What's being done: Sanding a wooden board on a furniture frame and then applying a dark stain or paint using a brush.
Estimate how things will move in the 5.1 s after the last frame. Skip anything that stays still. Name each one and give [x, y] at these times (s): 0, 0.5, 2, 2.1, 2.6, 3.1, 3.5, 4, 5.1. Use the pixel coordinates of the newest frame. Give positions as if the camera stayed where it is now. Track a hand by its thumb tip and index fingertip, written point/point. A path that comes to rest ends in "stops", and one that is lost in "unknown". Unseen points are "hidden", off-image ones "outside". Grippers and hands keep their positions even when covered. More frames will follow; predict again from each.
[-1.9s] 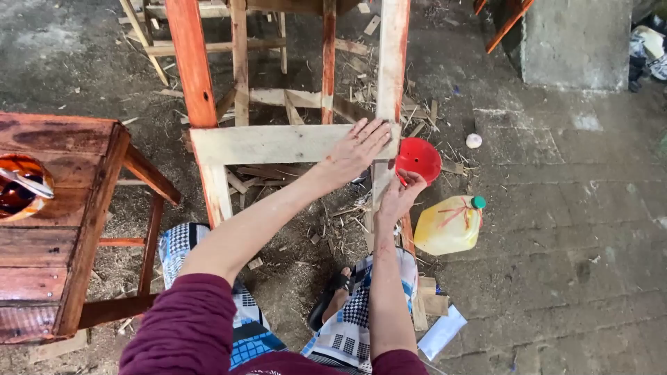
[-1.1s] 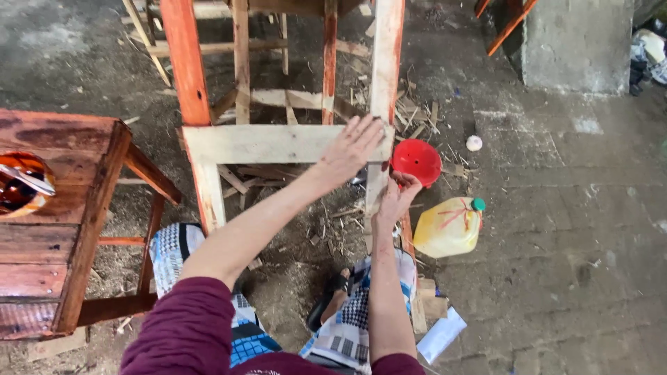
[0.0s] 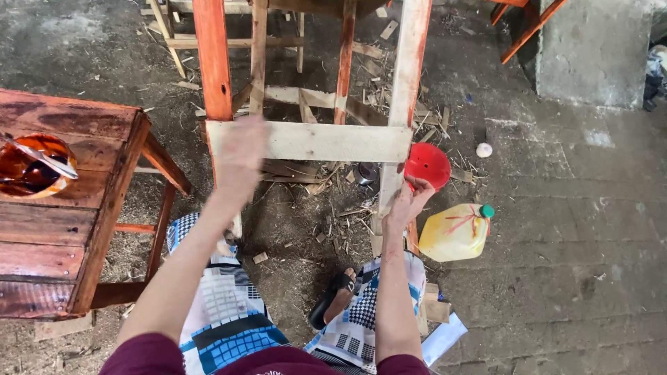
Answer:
small brown piece of sandpaper: [275, 137] [293, 143] [321, 173] [331, 175] [347, 187] [344, 184] [344, 185] [348, 182] [352, 176]
left hand: [257, 137]/[267, 123] [280, 166]/[306, 141] [315, 178]/[316, 162] [326, 178]/[327, 166] [341, 187]/[339, 178] [343, 179]/[339, 171] [346, 179]/[340, 163] [348, 184]/[348, 153] [349, 178]/[335, 145]
right hand: [404, 181]/[418, 180] [409, 179]/[423, 179] [410, 180]/[426, 176] [391, 177]/[394, 173] [365, 180]/[364, 169] [356, 183]/[363, 167] [358, 182]/[358, 174] [344, 193]/[356, 163] [365, 181]/[367, 167]

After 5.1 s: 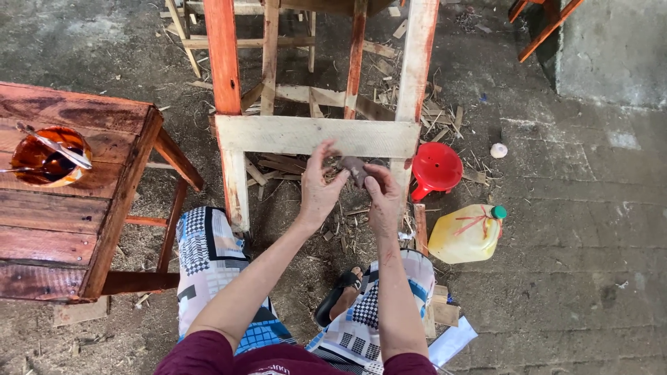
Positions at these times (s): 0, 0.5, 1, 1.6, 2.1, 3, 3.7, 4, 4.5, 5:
small brown piece of sandpaper: [354, 171] [355, 171] [359, 178] [359, 146] [351, 147] [381, 149] [377, 152] [355, 152] [393, 153] [332, 151]
left hand: [350, 172]/[337, 139] [354, 175]/[352, 160] [353, 178]/[356, 167] [352, 152]/[362, 142] [342, 156]/[353, 144] [375, 162]/[388, 153] [367, 170]/[382, 158] [343, 166]/[359, 156] [381, 168]/[397, 159] [318, 163]/[333, 156]
right hand: [367, 175]/[369, 162] [358, 181]/[363, 174] [364, 176]/[369, 171] [386, 171]/[383, 164] [398, 173]/[396, 169] [398, 179]/[407, 174] [398, 178]/[405, 175] stops

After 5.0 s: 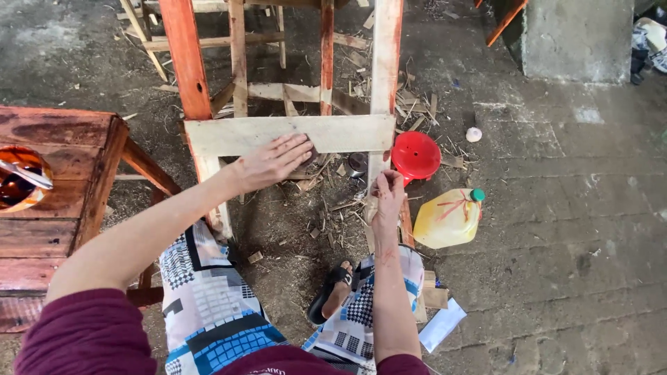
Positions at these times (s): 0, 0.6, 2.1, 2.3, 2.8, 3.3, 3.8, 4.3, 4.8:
small brown piece of sandpaper: [306, 149] [357, 147] [382, 142] [335, 145] [315, 149] [361, 151] [356, 158] [363, 168] [359, 168]
left hand: [293, 163]/[308, 154] [343, 160]/[357, 152] [371, 157]/[386, 149] [322, 160]/[338, 153] [303, 167]/[323, 152] [353, 148]/[361, 140] [350, 156]/[348, 151] [367, 170]/[363, 164] [358, 176]/[357, 165]
right hand: [379, 173]/[382, 171] [384, 173]/[388, 171] [387, 172]/[388, 172] [386, 172]/[387, 171] [385, 173]/[388, 172] [387, 171]/[389, 170] [397, 169]/[397, 170] [360, 170]/[370, 168] [359, 168]/[371, 171]

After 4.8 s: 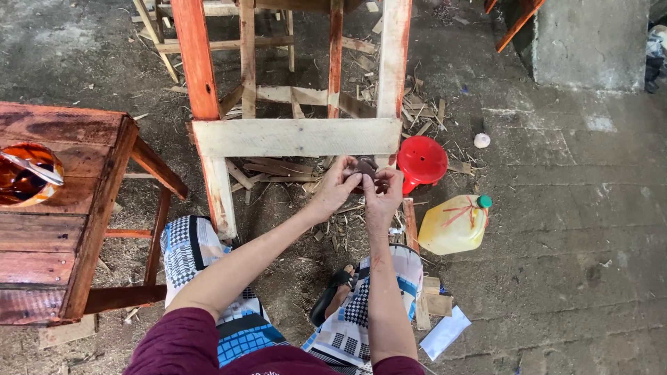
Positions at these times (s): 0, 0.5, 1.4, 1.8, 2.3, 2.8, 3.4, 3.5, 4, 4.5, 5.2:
small brown piece of sandpaper: [364, 172] [364, 172] [362, 173] [365, 171] [366, 169] [365, 170] [354, 172] [356, 173] [343, 146] [366, 145] [339, 149]
left hand: [363, 179]/[362, 168] [358, 176]/[368, 158] [366, 185]/[367, 168] [367, 185]/[357, 168] [359, 184]/[365, 156] [356, 179]/[361, 166] [358, 186]/[357, 174] [352, 183]/[354, 173] [338, 157]/[344, 150] [365, 163]/[373, 154] [327, 169]/[340, 159]
right hand: [364, 172]/[376, 175] [369, 174]/[376, 166] [366, 174]/[375, 172] [375, 176]/[381, 171] [370, 178]/[370, 173] [366, 179]/[368, 173] [364, 175]/[372, 172] [361, 178]/[370, 174] [393, 175]/[394, 172] [398, 184]/[404, 183] [398, 184]/[404, 183]

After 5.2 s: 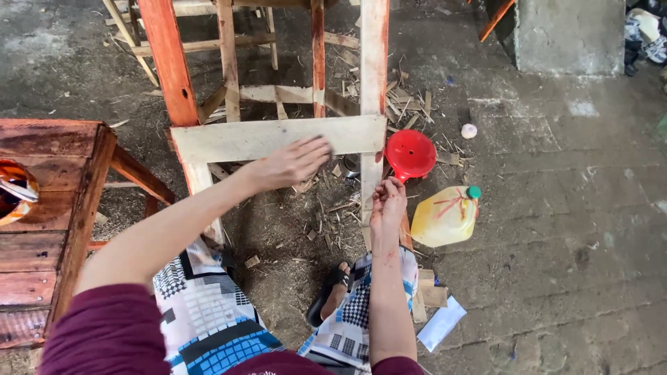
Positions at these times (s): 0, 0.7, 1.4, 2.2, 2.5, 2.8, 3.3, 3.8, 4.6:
small brown piece of sandpaper: [324, 148] [307, 149] [300, 150] [299, 146] [369, 144] [294, 155] [372, 141] [311, 149] [316, 147]
left hand: [313, 168]/[325, 158] [301, 172]/[310, 157] [292, 168]/[304, 159] [293, 164]/[305, 155] [358, 161]/[370, 152] [285, 173]/[298, 164] [365, 156]/[376, 147] [304, 168]/[316, 158] [306, 165]/[320, 156]

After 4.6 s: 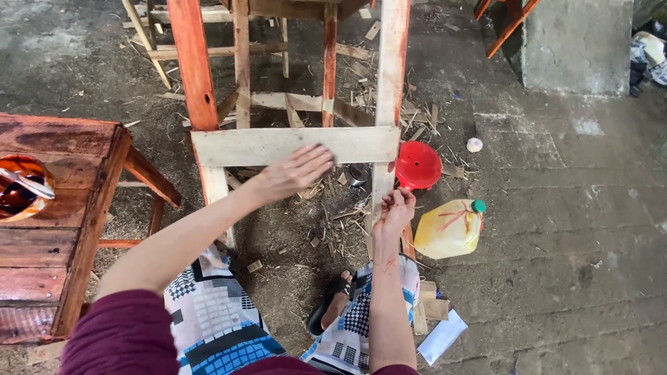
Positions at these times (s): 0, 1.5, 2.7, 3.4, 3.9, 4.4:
small brown piece of sandpaper: [326, 155] [322, 155] [339, 156] [363, 155] [353, 155] [308, 156]
left hand: [315, 172]/[330, 164] [317, 171]/[328, 163] [331, 171]/[343, 166] [357, 170]/[368, 164] [347, 171]/[359, 164] [301, 166]/[311, 162]

